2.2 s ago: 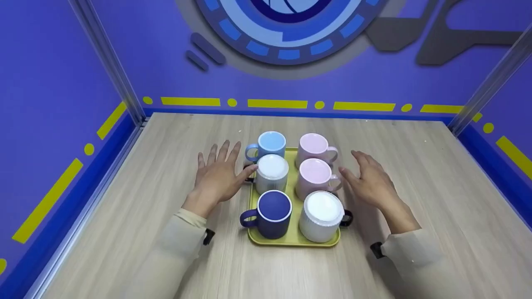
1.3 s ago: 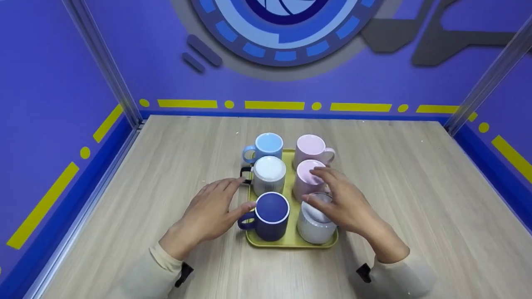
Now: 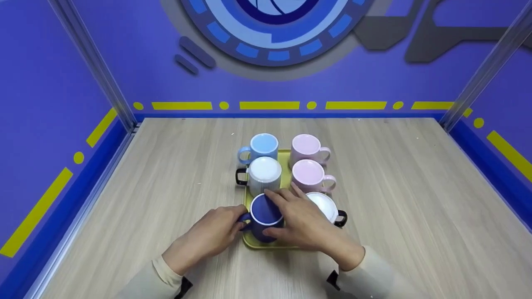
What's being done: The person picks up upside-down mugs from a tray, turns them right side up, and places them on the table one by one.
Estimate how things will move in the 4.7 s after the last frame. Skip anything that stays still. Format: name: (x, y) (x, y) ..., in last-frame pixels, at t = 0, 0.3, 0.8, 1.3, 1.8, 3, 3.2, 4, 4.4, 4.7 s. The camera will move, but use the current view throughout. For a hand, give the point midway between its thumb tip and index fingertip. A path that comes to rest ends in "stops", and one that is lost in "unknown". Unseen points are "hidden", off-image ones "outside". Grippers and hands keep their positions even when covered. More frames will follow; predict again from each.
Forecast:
dark blue mug: (266, 218) (266, 218) (267, 219) (270, 213) (279, 206) (301, 207) (302, 208) (307, 201) (306, 203) (303, 205)
left hand: (248, 226) (247, 225) (247, 224) (252, 215) (259, 210) (279, 207) (280, 208) (272, 200) (276, 203) (277, 204)
right hand: (267, 213) (268, 214) (269, 213) (271, 206) (280, 200) (306, 207) (305, 208) (307, 206) (307, 205) (306, 210)

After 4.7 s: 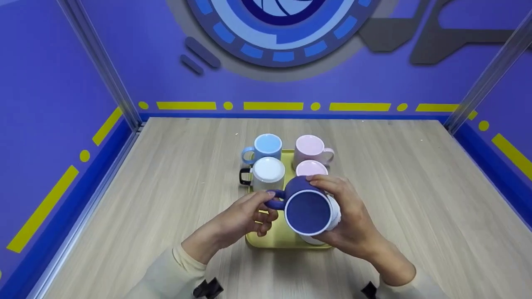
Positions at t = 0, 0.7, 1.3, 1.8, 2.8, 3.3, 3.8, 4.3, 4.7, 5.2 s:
dark blue mug: (307, 205) (305, 202) (303, 193) (306, 196) (308, 201) (308, 202) stops
right hand: (310, 211) (310, 208) (323, 188) (316, 195) (313, 205) (313, 206) (338, 185) (339, 194) (334, 206) (336, 209)

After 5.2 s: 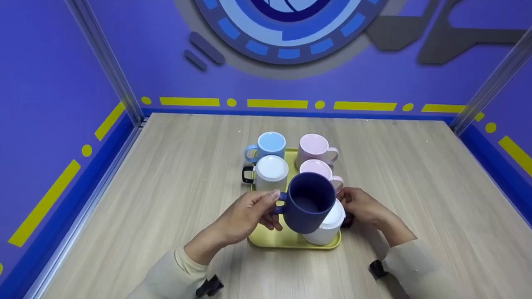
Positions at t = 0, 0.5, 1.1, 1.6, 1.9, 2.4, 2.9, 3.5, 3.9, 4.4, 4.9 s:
dark blue mug: (308, 203) (301, 196) (269, 160) (233, 138) (222, 136) (211, 141) (205, 145) (203, 147) stops
left hand: (281, 208) (270, 204) (243, 180) (220, 161) (213, 156) (206, 157) (200, 160) (199, 163) (199, 166) (197, 164) (195, 158)

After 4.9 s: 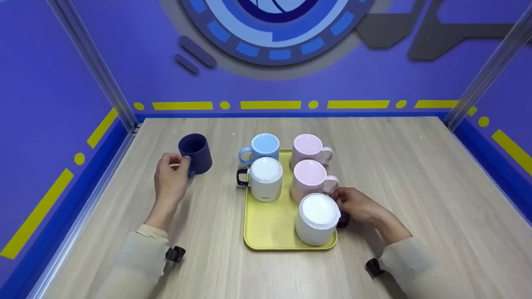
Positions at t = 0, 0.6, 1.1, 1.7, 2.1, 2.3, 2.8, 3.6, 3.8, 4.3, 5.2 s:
large white ribbed mug with black handle: (318, 219) (318, 219) (318, 219) (318, 219) (317, 219) (318, 219) (318, 219) (317, 218) (317, 215) (312, 211) (297, 209)
left hand: (189, 162) (226, 168) (267, 191) (296, 208) (311, 217) (313, 219) (315, 220) (315, 218) (315, 215) (311, 210) (296, 208)
right hand: (333, 209) (334, 207) (335, 206) (340, 208) (342, 215) (343, 217) (344, 220) (344, 219) (345, 218) (341, 212) (328, 209)

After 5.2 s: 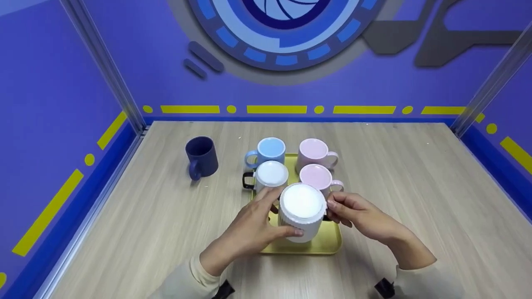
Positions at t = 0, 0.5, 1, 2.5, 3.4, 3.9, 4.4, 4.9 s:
left hand: (301, 212) (298, 209) (288, 223) (296, 207) (301, 211) stops
right hand: (333, 214) (336, 210) (334, 210) (322, 222) (324, 225) (335, 200) (332, 202) (333, 210)

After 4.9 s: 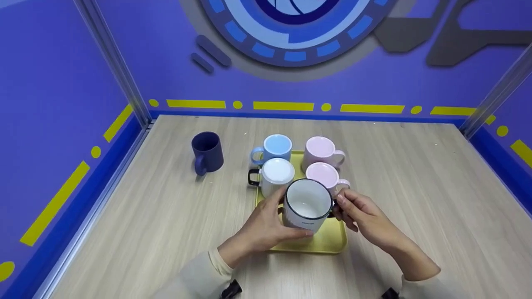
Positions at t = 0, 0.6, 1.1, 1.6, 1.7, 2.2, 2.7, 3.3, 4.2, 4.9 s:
large white ribbed mug with black handle: (307, 207) (306, 206) (307, 208) (310, 208) (313, 210) (321, 209) (327, 206) (334, 197) (370, 163) (391, 149)
left hand: (308, 210) (307, 209) (308, 210) (307, 213) (302, 214) (264, 207) (260, 209) stops
right hand: (340, 209) (339, 211) (339, 214) (344, 212) (346, 211) (356, 211) (363, 210) (369, 202) (408, 176) (416, 164)

